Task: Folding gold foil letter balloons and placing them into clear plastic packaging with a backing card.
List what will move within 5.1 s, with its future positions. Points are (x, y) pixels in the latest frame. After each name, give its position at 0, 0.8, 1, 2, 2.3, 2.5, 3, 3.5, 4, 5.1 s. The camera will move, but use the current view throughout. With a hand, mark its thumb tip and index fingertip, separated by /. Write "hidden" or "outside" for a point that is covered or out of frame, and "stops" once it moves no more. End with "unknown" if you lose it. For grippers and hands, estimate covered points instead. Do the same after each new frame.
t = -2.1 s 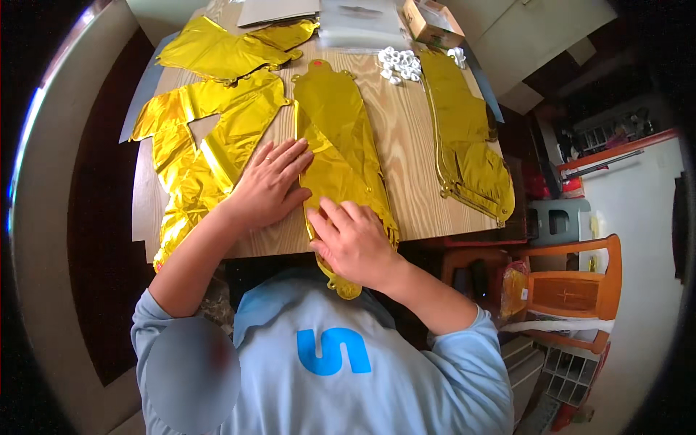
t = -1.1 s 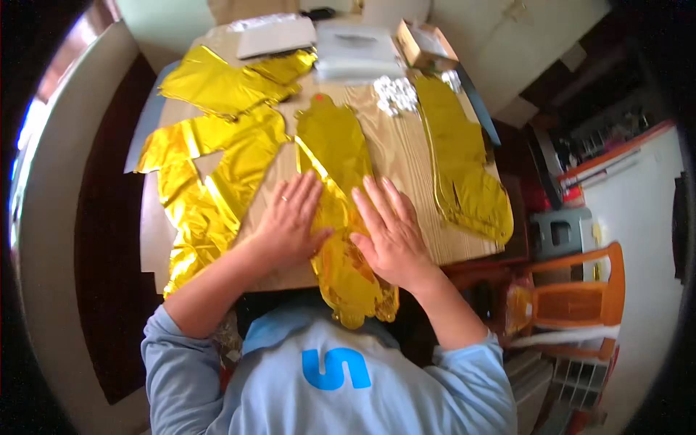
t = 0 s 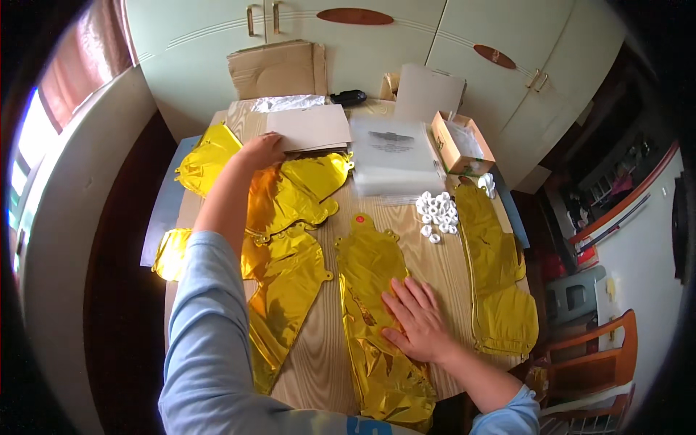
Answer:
long folded gold foil letter balloons: (377, 315) (384, 341) (389, 350) (389, 350) (389, 350) (392, 365) (389, 409) (393, 415) (391, 416) (401, 365)
FALL printed backing card: (309, 127) (300, 125) (299, 117) (395, 429) (454, 396) (452, 336) (389, 357) (387, 363) (387, 363) (413, 363)
left hand: (283, 155)/(278, 133) (264, 154)/(262, 155) (261, 141)/(258, 142) (415, 427)/(427, 423) outside (377, 415)/(376, 392) (341, 425)/(348, 413) (346, 410)/(368, 387) (347, 404)/(366, 391) (339, 418)/(329, 401)

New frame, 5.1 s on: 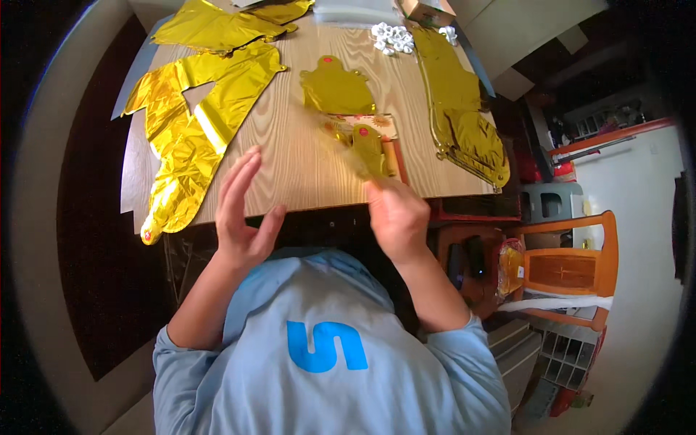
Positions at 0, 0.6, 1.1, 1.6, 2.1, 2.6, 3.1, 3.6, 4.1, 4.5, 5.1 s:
long folded gold foil letter balloons: (346, 125) (336, 148) (327, 148) (332, 154) (331, 157) (334, 157) (339, 156) (340, 155) (341, 153) (338, 152) (347, 150)
FALL printed backing card: (364, 147) (343, 167) (334, 170) (336, 180) (335, 183) (336, 183) (338, 182) (340, 180) (340, 177) (339, 178) (345, 175)
left hand: (281, 205)/(265, 160) (314, 227)/(330, 203) (301, 229)/(318, 201) (294, 229)/(314, 201) (294, 234)/(311, 206) (296, 232)/(314, 202) (293, 231)/(313, 201) (298, 243)/(317, 208) (294, 227)/(312, 197) (293, 230)/(313, 203) (314, 221)/(328, 199)
right hand: (371, 191)/(370, 182) (380, 211)/(369, 216) (369, 220)/(362, 195) (371, 232)/(370, 201) (362, 235)/(360, 203) (355, 237)/(349, 204) (358, 236)/(351, 205) (360, 233)/(355, 201) (362, 228)/(356, 198) (367, 219)/(361, 199) (371, 215)/(369, 196)

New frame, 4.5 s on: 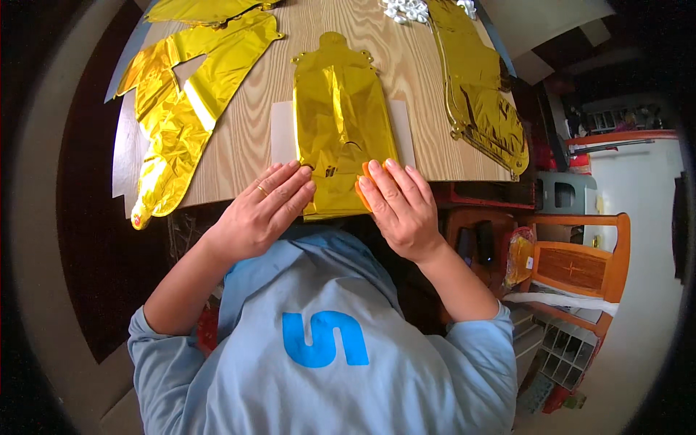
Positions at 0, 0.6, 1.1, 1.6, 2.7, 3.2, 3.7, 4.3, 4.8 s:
long folded gold foil letter balloons: (340, 126) (350, 124) (342, 70) (346, 106) (352, 110) (350, 111) (345, 112) (344, 109) (352, 116)
FALL printed backing card: (341, 154) (348, 152) (335, 102) (347, 128) (351, 133) (349, 134) (348, 139) (340, 136) (346, 134)
left hand: (288, 212)/(311, 183) (310, 203)/(327, 179) (294, 166)/(318, 141) (283, 191)/(318, 157) (315, 120)/(322, 70) (308, 118)/(306, 68) (305, 140)/(309, 85) (323, 136)/(335, 86) (351, 113)/(364, 62)
right hand: (371, 201)/(365, 179) (376, 198)/(374, 177) (385, 157)/(382, 129) (363, 207)/(392, 158) (358, 204)/(351, 174) (358, 193)/(356, 164) (355, 192)/(353, 162) (348, 191)/(344, 161) (344, 193)/(341, 161)

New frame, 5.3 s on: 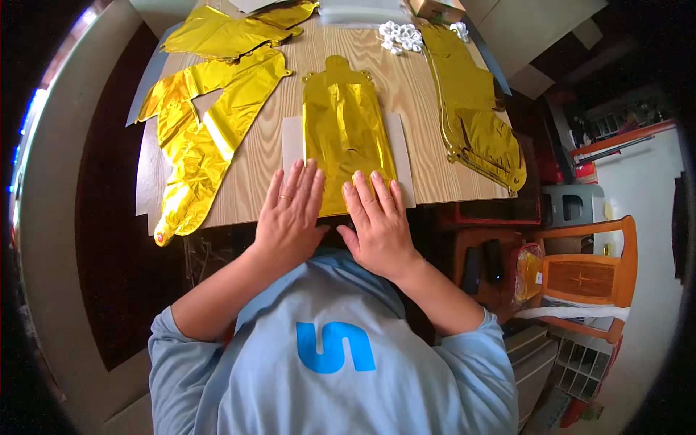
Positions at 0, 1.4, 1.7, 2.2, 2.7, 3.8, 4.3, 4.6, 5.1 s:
long folded gold foil letter balloons: (345, 138) (329, 142) (327, 142) (328, 147) (329, 150) (328, 142) (315, 141) (308, 140) (307, 139)
FALL printed backing card: (346, 163) (331, 181) (332, 181) (332, 177) (332, 178) (318, 186) (308, 182) stops
left hand: (328, 226)/(324, 173) (317, 214)/(326, 188) (318, 223)/(330, 200) (303, 204)/(314, 181) (297, 203)/(312, 180) (290, 198)/(273, 144) (289, 206)/(275, 148) (287, 206)/(278, 153) (301, 207)/(313, 182)
right hand: (346, 225)/(350, 184) (414, 189)/(421, 184) (374, 214)/(370, 193) (376, 208)/(380, 190) (399, 208)/(401, 227) (370, 189)/(373, 204) (371, 180)/(378, 183) (367, 175)/(377, 179) (370, 180)/(373, 176)

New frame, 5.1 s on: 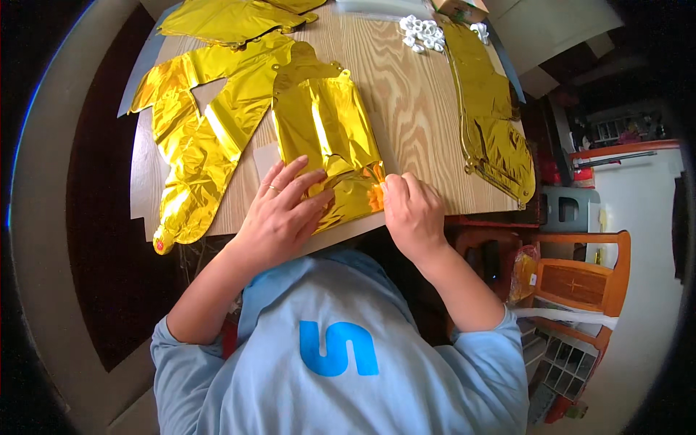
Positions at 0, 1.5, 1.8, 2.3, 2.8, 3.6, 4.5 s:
FALL printed backing card: (322, 190) (332, 184) (332, 184) (332, 184) (332, 184) (332, 184) (336, 188)
left hand: (315, 214)/(329, 189) (356, 180)/(371, 134) (354, 180)/(372, 133) (344, 190)/(370, 153) (297, 237)/(326, 209) (301, 165)/(294, 115) (307, 239)/(326, 199)
right hand: (387, 188)/(391, 185) (378, 203)/(380, 180) (343, 250)/(338, 211) (342, 257)/(331, 216) (344, 259)/(331, 220) (344, 252)/(326, 220) (353, 232)/(343, 205)

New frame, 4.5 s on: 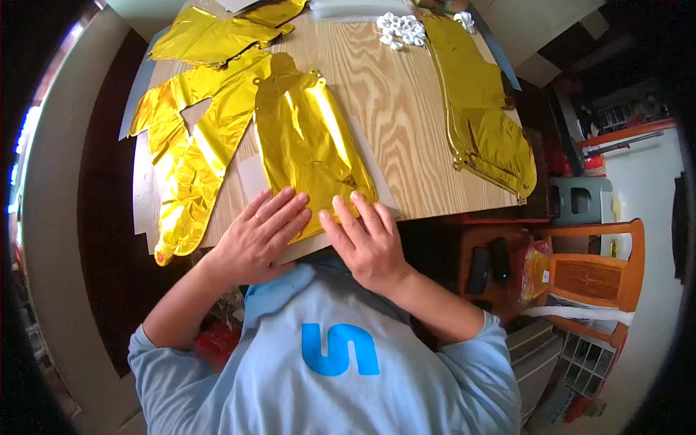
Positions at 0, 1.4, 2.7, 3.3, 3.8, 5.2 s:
long folded gold foil letter balloons: (308, 148) (334, 239) (340, 323) (345, 189) (349, 185) (340, 193)
FALL printed backing card: (315, 196) (327, 287) (335, 339) (342, 210) (335, 205) (325, 212)
left hand: (294, 247)/(309, 207) (294, 253)/(261, 182) (276, 321)/(270, 313) (289, 160)/(274, 146) (352, 208)/(339, 148) (322, 206)/(316, 149)
right hand: (338, 238)/(325, 211) (381, 252)/(374, 231) (398, 311)/(398, 302) (369, 159)/(373, 159) (356, 172)/(369, 127) (374, 217)/(371, 238)

